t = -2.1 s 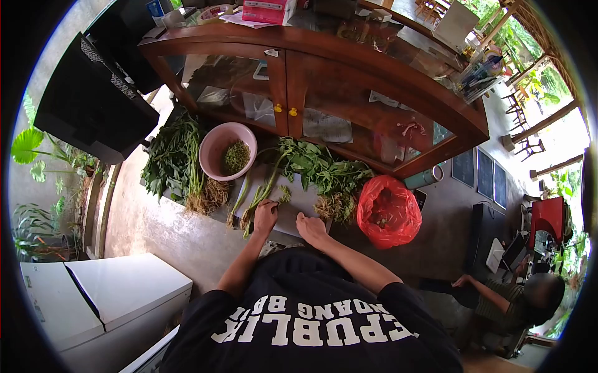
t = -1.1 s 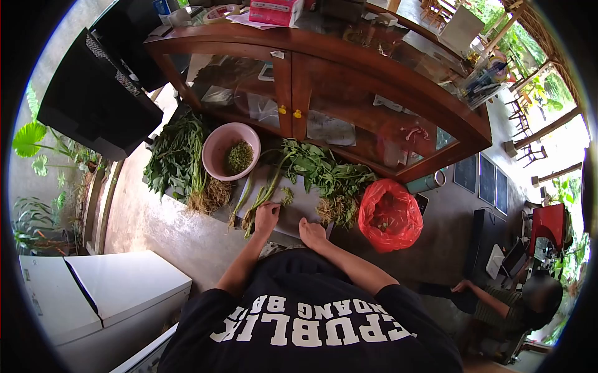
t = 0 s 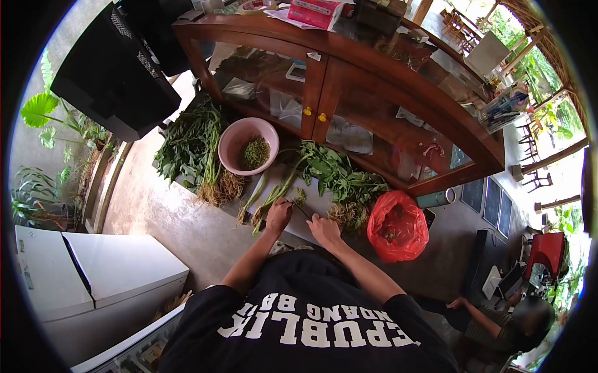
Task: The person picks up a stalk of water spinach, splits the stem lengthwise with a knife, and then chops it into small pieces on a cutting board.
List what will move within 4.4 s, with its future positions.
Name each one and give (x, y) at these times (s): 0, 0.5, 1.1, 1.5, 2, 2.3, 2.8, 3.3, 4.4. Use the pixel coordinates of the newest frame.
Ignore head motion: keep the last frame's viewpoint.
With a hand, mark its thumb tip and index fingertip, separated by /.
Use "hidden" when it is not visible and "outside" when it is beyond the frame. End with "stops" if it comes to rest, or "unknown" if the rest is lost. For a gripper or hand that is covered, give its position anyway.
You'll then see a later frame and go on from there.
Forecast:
right hand: (309, 220)/(318, 216) (308, 227)/(317, 227) (309, 225)/(314, 226) (311, 227)/(314, 229) (310, 224)/(313, 223) stops

